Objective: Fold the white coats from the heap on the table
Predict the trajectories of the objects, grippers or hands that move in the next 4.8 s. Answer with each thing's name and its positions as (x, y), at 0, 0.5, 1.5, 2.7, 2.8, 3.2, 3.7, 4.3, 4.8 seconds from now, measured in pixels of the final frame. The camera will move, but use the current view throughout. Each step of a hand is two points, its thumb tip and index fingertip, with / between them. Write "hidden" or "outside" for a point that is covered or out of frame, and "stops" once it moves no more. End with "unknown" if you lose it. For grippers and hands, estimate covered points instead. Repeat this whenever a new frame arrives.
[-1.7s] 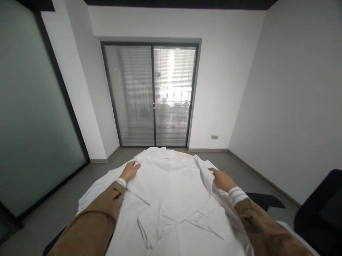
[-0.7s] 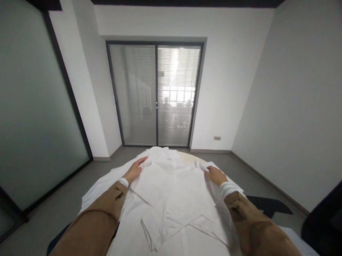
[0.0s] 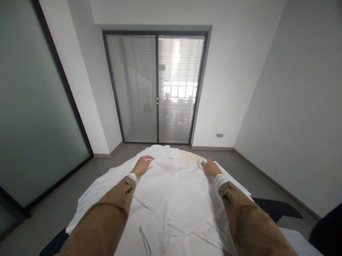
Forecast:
white lab coat: (174, 203) (173, 199) (172, 202) (177, 217) (177, 218) (178, 216) (178, 213) (178, 219) (179, 220)
right hand: (202, 163)/(205, 156) (197, 164)/(197, 157) (207, 165)/(207, 158) (167, 221)/(159, 219) (180, 202)/(173, 199) (220, 178)/(219, 177) (219, 181)/(218, 181) (220, 216)/(224, 217) (230, 217)/(236, 222)

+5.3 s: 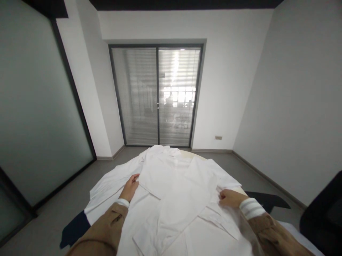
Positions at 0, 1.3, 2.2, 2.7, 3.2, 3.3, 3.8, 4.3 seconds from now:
left hand: (139, 180)/(140, 175) (140, 179)/(139, 178) (138, 173)/(137, 171) (138, 174)/(137, 172) (139, 175)/(136, 172) (139, 176)/(136, 172) (141, 185)/(140, 183) (141, 177)/(140, 174)

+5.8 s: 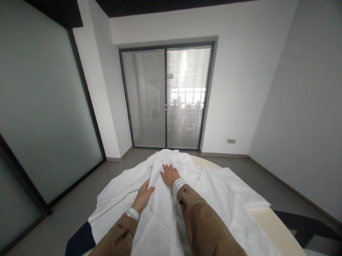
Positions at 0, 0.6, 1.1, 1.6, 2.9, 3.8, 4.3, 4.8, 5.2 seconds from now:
white lab coat: (179, 204) (179, 203) (186, 208) (200, 218) (206, 222) (202, 221) (195, 216) (193, 215) (199, 224)
left hand: (155, 187)/(156, 178) (162, 187)/(161, 175) (167, 211)/(165, 200) (190, 229)/(186, 217) (186, 243)/(190, 219) (171, 216)/(172, 215) (167, 213)/(167, 195) (186, 250)/(187, 235) outside
right hand: (161, 172)/(163, 164) (156, 166)/(164, 162) unknown

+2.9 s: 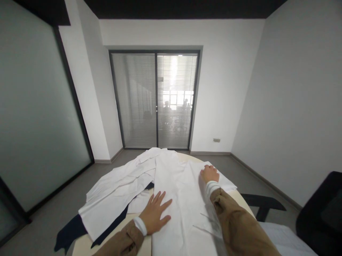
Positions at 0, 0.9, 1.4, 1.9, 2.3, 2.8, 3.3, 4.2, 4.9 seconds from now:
white lab coat: (185, 203) (182, 202) (176, 198) (174, 198) (178, 203) (181, 205) (181, 205) (179, 203) (177, 204)
left hand: (167, 218)/(172, 201) (156, 199)/(157, 199) (153, 198)/(153, 184) (166, 221)/(167, 211) (170, 250)/(174, 234) outside outside (174, 204)/(174, 186) (174, 204)/(176, 188)
right hand: (202, 171)/(204, 167) (169, 179)/(172, 177) (161, 172)/(161, 167) (159, 176)/(162, 171) (172, 183)/(173, 175) (198, 180)/(199, 174) (200, 178)/(202, 174) (186, 174)/(182, 172) (178, 186)/(176, 183)

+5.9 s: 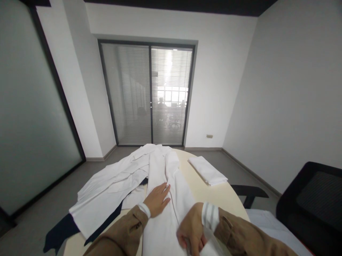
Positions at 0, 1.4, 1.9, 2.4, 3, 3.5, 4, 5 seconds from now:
white lab coat: (172, 200) (165, 186) (164, 185) (167, 187) (169, 189) (169, 192) (169, 199) (169, 199)
left hand: (169, 199)/(171, 186) (154, 161)/(154, 158) (152, 159)/(150, 151) (168, 170)/(168, 163) (166, 173)/(170, 169) (182, 222)/(186, 211) (197, 255)/(198, 252) outside

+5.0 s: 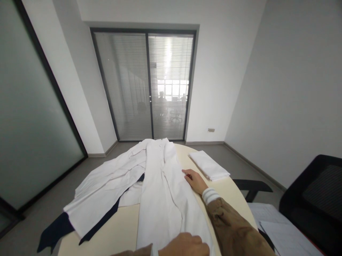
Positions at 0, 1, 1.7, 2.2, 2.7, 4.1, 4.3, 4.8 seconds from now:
white lab coat: (168, 196) (168, 195) (161, 192) (163, 192) stops
left hand: outside outside (182, 239)/(185, 221) unknown
right hand: (186, 176)/(181, 171) (180, 177)/(178, 174) (166, 166)/(165, 165) (164, 182)/(164, 168) (166, 188)/(163, 179) (163, 206)/(160, 189) (166, 206)/(159, 191) (170, 202)/(165, 205)

